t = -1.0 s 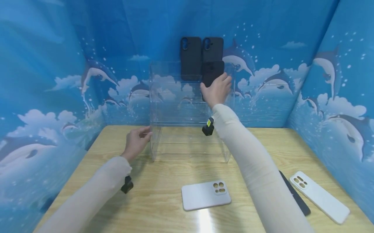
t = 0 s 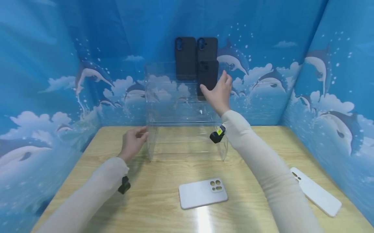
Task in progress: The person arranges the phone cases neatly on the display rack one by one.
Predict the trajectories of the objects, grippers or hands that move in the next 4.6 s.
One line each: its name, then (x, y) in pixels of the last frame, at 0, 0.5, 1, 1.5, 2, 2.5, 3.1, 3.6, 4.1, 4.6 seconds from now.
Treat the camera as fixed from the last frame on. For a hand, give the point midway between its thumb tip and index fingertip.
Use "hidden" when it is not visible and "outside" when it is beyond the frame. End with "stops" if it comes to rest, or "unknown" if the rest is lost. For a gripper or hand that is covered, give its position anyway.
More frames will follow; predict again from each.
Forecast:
black phone case: (282, 190) (282, 190) (282, 190) (282, 190) (282, 190) (282, 190) (276, 189) (275, 188) (275, 186) (269, 177)
right hand: (213, 76) (222, 82) (245, 105) (267, 135) (275, 164) (276, 174) (274, 179) (274, 179) (275, 177) (269, 169)

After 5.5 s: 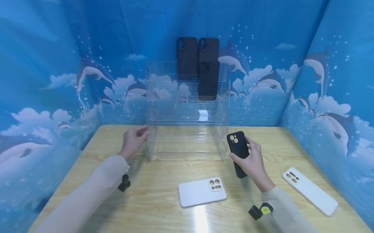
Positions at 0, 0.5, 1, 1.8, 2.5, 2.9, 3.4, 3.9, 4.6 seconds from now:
black phone case: (240, 154) (227, 139) (214, 124) (200, 91) (200, 73) (195, 72) (192, 73) (191, 75) (188, 79)
right hand: (239, 145) (225, 130) (213, 114) (201, 81) (202, 61) (197, 61) (194, 63) (191, 65) (188, 68)

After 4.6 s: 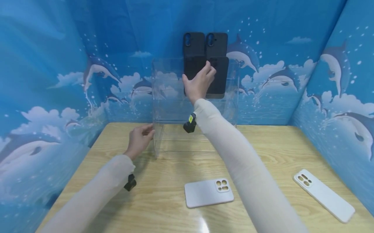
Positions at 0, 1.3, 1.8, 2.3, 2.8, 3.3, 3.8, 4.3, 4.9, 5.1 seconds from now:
right hand: (195, 66) (196, 68) (201, 69) (211, 77) (234, 96) (270, 115) (295, 144) (310, 169) (312, 180) (312, 182)

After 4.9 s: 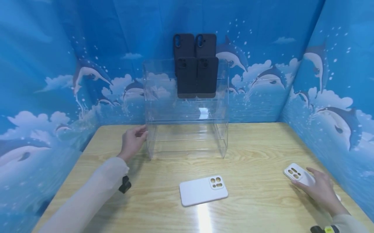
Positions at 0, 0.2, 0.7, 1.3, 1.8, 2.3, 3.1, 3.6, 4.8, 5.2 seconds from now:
white phone case: (311, 186) (312, 186) (311, 186) (311, 186) (303, 178) (285, 160) (254, 138) (234, 125) (211, 93) (209, 91)
right hand: (301, 173) (300, 174) (304, 177) (305, 178) (297, 169) (283, 152) (254, 129) (235, 117) (212, 86) (209, 83)

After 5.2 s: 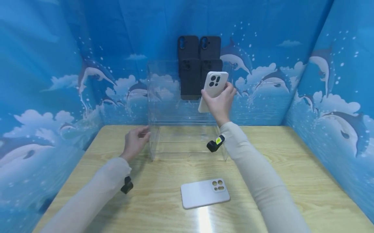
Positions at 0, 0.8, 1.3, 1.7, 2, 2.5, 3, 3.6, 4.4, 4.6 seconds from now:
white phone case: (213, 93) (212, 100) stops
right hand: (213, 85) (211, 92) (211, 93) (212, 93) (213, 94) (215, 96) (222, 110) (226, 149) (216, 188) (217, 189)

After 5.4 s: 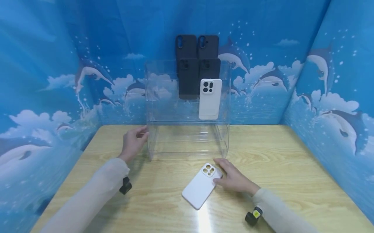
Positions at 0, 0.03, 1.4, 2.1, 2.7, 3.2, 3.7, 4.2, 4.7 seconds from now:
white phone case: (202, 186) (202, 186) (203, 192) (208, 193) (210, 181) (202, 159) (192, 135) (189, 110) (188, 90)
right hand: (213, 169) (212, 168) (194, 177) (195, 177) (198, 164) (193, 143) (187, 117) (187, 90) (189, 72)

